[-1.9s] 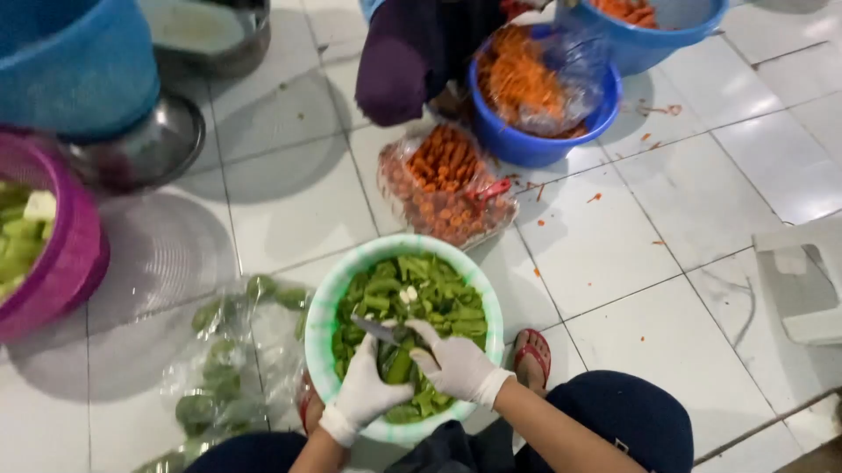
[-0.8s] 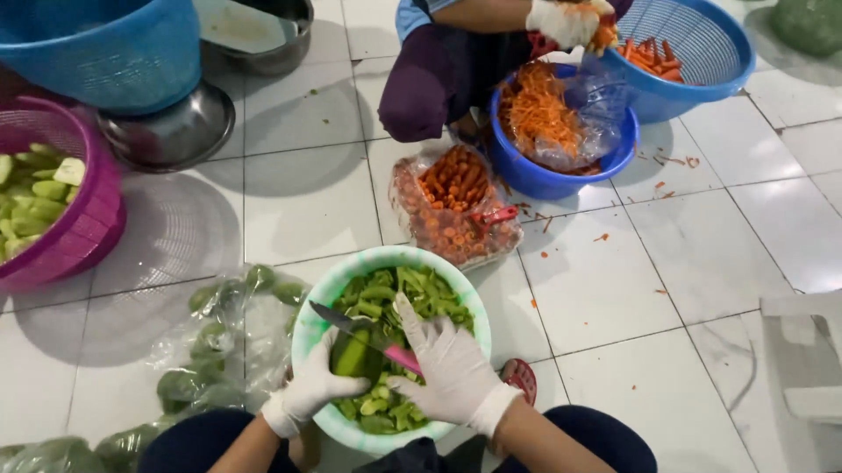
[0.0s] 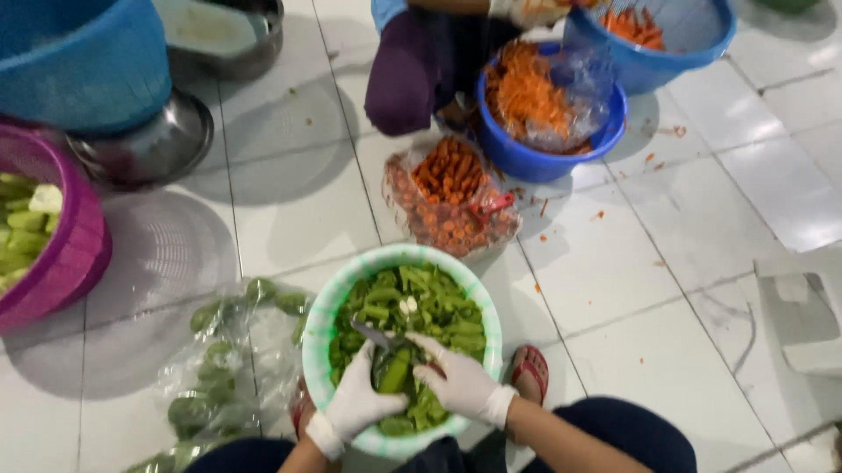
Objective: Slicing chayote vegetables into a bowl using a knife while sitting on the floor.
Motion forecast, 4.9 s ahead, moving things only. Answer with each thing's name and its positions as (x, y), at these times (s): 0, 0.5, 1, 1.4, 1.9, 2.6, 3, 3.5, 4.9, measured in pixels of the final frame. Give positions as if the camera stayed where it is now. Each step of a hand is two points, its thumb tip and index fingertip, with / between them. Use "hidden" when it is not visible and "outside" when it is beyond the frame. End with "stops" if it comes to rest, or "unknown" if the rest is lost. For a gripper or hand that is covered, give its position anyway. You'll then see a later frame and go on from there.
green chayote: (393, 371) (395, 372) (398, 376) (396, 375) (395, 379) (392, 394) (375, 377) (383, 373) (372, 332)
knife with pink handle: (403, 349) (402, 349) (404, 351) (401, 351) (401, 351) (408, 360) (439, 368) (445, 372) (400, 352)
left hand: (405, 396)/(394, 335) (407, 395)/(394, 343) (410, 399)/(397, 351) (408, 398)/(396, 352) (404, 399)/(401, 357) (400, 405)/(403, 366) (382, 400)/(366, 351) (394, 374)/(366, 347) (353, 328)/(357, 315)
right hand: (417, 367)/(405, 334) (417, 366)/(405, 336) (416, 366)/(406, 342) (416, 367)/(407, 345) (417, 369)/(407, 339) (420, 368)/(410, 353) (435, 361)/(438, 341) (442, 345)/(457, 384) (414, 376)/(393, 352)

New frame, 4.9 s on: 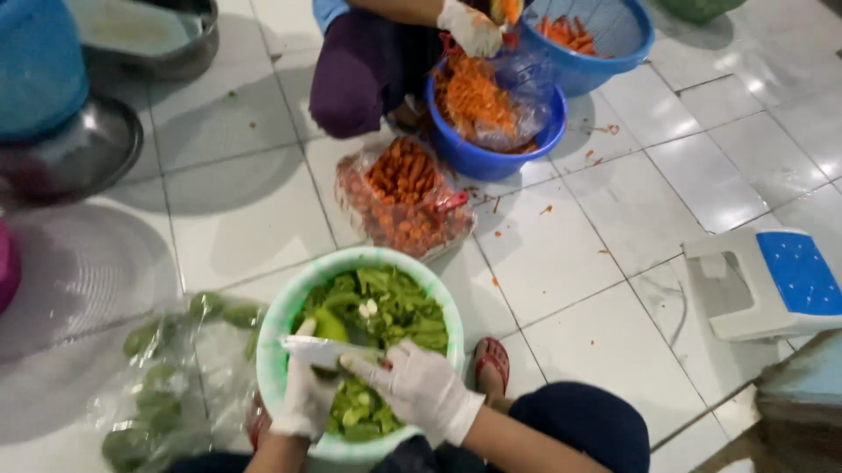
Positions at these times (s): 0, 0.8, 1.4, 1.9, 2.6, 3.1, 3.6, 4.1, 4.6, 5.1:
green chayote: (326, 340) (316, 340) (336, 342) (328, 347) (330, 348) (325, 349) (324, 361) (325, 359) (321, 349) (319, 349)
knife with pink handle: (355, 357) (337, 372) (342, 366) (344, 357) (361, 345) (362, 346) (364, 346) (362, 342) (341, 340) (344, 332)
left hand: (306, 337)/(310, 324) (288, 318)/(315, 317) (312, 323)/(333, 326) (313, 330)/(328, 323) (315, 329)/(323, 318) (319, 350)/(308, 318) (325, 351)/(314, 324) (326, 349)/(314, 320) (348, 349)/(309, 312) (352, 352)/(307, 312)
right hand: (372, 381)/(348, 357) (348, 387)/(341, 337) (358, 381)/(349, 351) (361, 374)/(351, 336) (377, 361)/(364, 325) (383, 364)/(365, 330) (375, 365)/(359, 327) (366, 358)/(351, 318) (354, 360)/(334, 319) (357, 356)/(338, 316)

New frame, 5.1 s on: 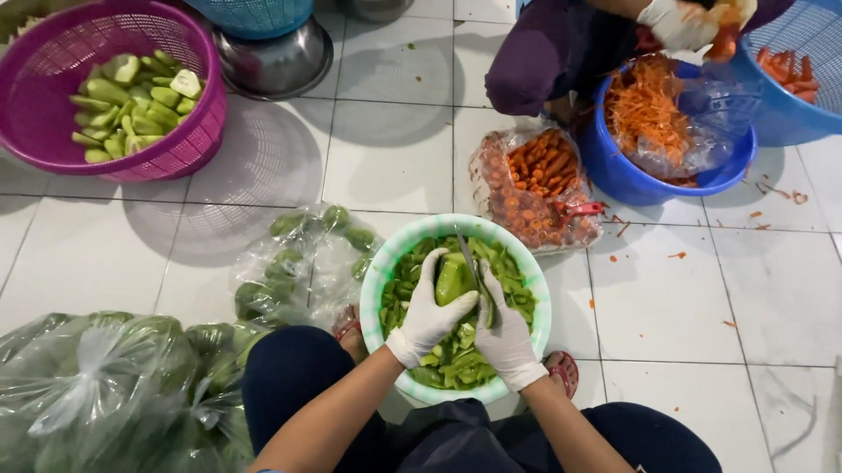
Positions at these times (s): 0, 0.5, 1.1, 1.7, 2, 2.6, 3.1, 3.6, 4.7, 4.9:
green chayote: (455, 284) (438, 277) (440, 278) (444, 287) (443, 288) (447, 296) (447, 298) (445, 297) (409, 276) (433, 289)
knife with pink handle: (478, 279) (503, 310) (459, 314) (464, 308) (465, 309) (471, 310) (469, 310) (465, 312) (493, 334) (494, 338)
left hand: (485, 297)/(453, 249) (435, 260)/(427, 238) (420, 257)/(442, 259) (441, 260)/(446, 265) (444, 263)/(447, 258) (446, 271)/(464, 278) (441, 270)/(462, 270) (450, 277)/(460, 252) (415, 274)/(406, 238) (460, 317)/(424, 234)
right hand: (480, 305)/(479, 263) (514, 289)/(513, 339) (462, 326)/(473, 281) (469, 326)/(469, 296) (471, 320)/(473, 279) (478, 328)/(480, 283) (478, 329)/(477, 288) (480, 334)/(474, 292) (498, 312)/(487, 294) (495, 311)/(482, 314)

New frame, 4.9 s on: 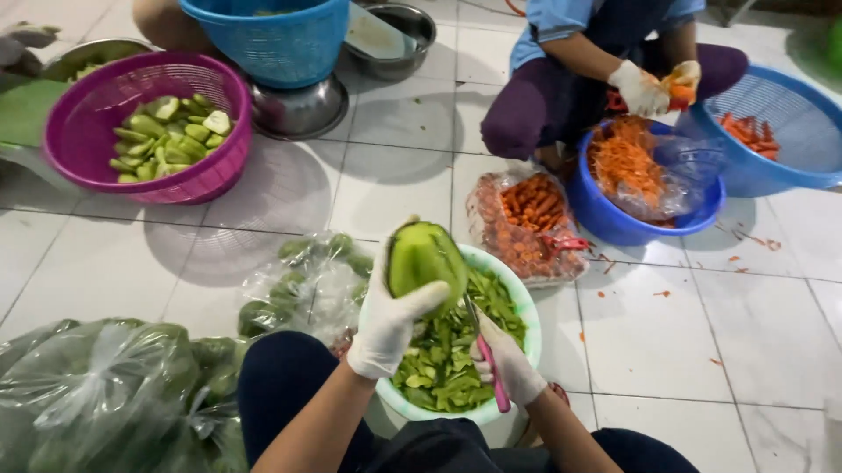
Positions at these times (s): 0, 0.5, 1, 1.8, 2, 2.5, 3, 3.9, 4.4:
green chayote: (426, 267) (657, 363) (759, 362) (454, 280) (436, 277) (445, 289) (443, 295) (445, 304) (450, 322)
knife with pink handle: (482, 342) (500, 322) (506, 315) (516, 303) (473, 317) (464, 316) (466, 316) (465, 312) (471, 299)
left hand: (446, 284)/(421, 226) (673, 386)/(704, 329) (787, 390)/(813, 410) (452, 265)/(440, 256) (424, 251)/(428, 269) (433, 266)/(444, 279) (437, 274)/(440, 281) (454, 301)/(454, 287) (466, 324)/(463, 293)
right hand: (482, 315)/(471, 320) (508, 296)/(499, 319) (582, 327)/(568, 335) (521, 314)/(520, 294) (475, 327)/(494, 288) (467, 330)/(475, 293) (469, 325)/(471, 294) (475, 330)/(472, 301) (478, 314)/(474, 291)

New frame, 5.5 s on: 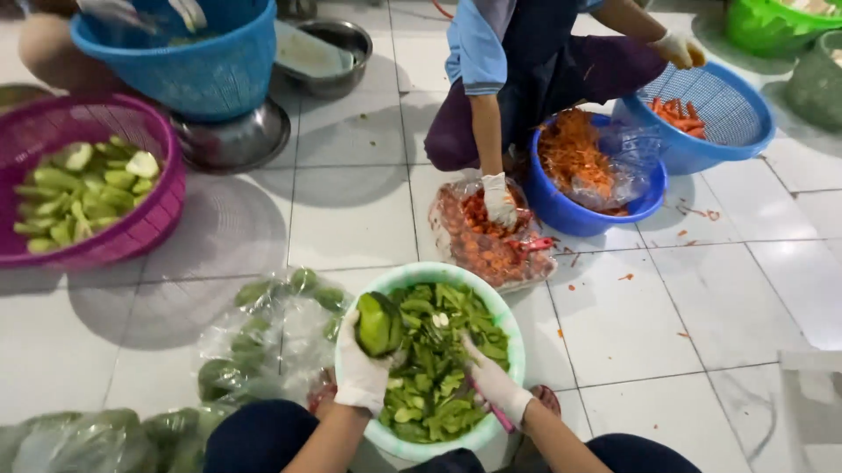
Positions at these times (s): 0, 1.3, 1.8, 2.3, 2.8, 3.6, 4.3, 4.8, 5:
green chayote: (379, 325) (408, 329) (411, 327) (411, 336) (420, 346) (429, 342) (435, 356) stops
knife with pink handle: (474, 381) (427, 360) (423, 353) (427, 353) (439, 361) (448, 349) (450, 355) (449, 358) (448, 364)
left hand: (359, 312)/(369, 305) (380, 313)/(396, 314) (394, 308)/(408, 314) (401, 324)/(408, 313) (415, 326)/(421, 317) (444, 348)/(433, 310) (450, 367)/(446, 331) (452, 371)/(446, 329) (449, 377)/(436, 324)
right hand: (466, 363)/(469, 334) (429, 373)/(437, 326) (431, 368)/(430, 332) (433, 369)/(437, 332) (447, 377)/(445, 339) (456, 368)/(457, 338) (458, 371)/(460, 336) (457, 379)/(456, 339) (457, 381)/(454, 341)

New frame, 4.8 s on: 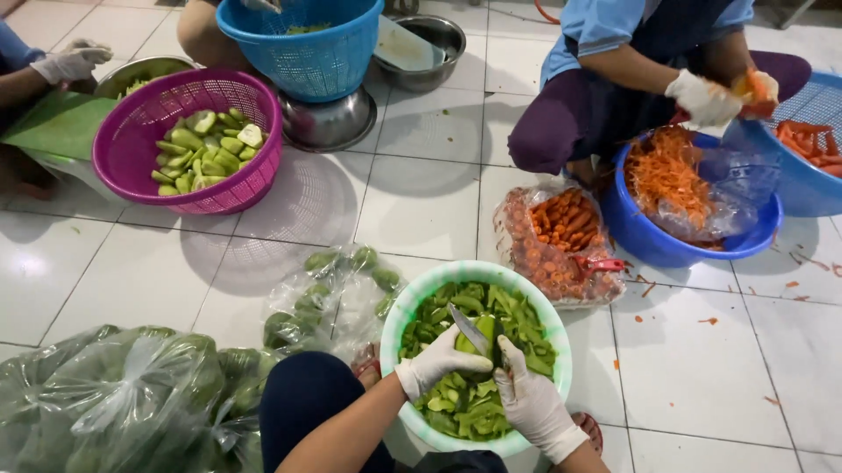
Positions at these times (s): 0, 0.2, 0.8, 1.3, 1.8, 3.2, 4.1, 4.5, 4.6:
green chayote: (479, 347) (475, 345) (472, 341) (469, 341) (462, 330) (464, 351) (469, 376) (468, 345) (465, 347)
knife with pink handle: (492, 353) (489, 359) (484, 359) (482, 359) (481, 346) (492, 338) (499, 345) (493, 374) (495, 373)
left hand: (492, 363)/(494, 324) (488, 369)/(484, 318) (486, 374)/(482, 316) (488, 375)/(481, 307) (481, 354)/(467, 297) (475, 379)/(463, 324) (475, 397)/(476, 348) (475, 346)/(463, 330) (473, 346)/(456, 330)
right hand: (497, 376)/(502, 337) (495, 378)/(499, 338) (492, 379)/(495, 344) (485, 373)/(502, 329) (489, 370)/(499, 324) (490, 351)/(496, 329) (502, 358)/(493, 338) (498, 353)/(504, 366) (500, 348)/(502, 354)

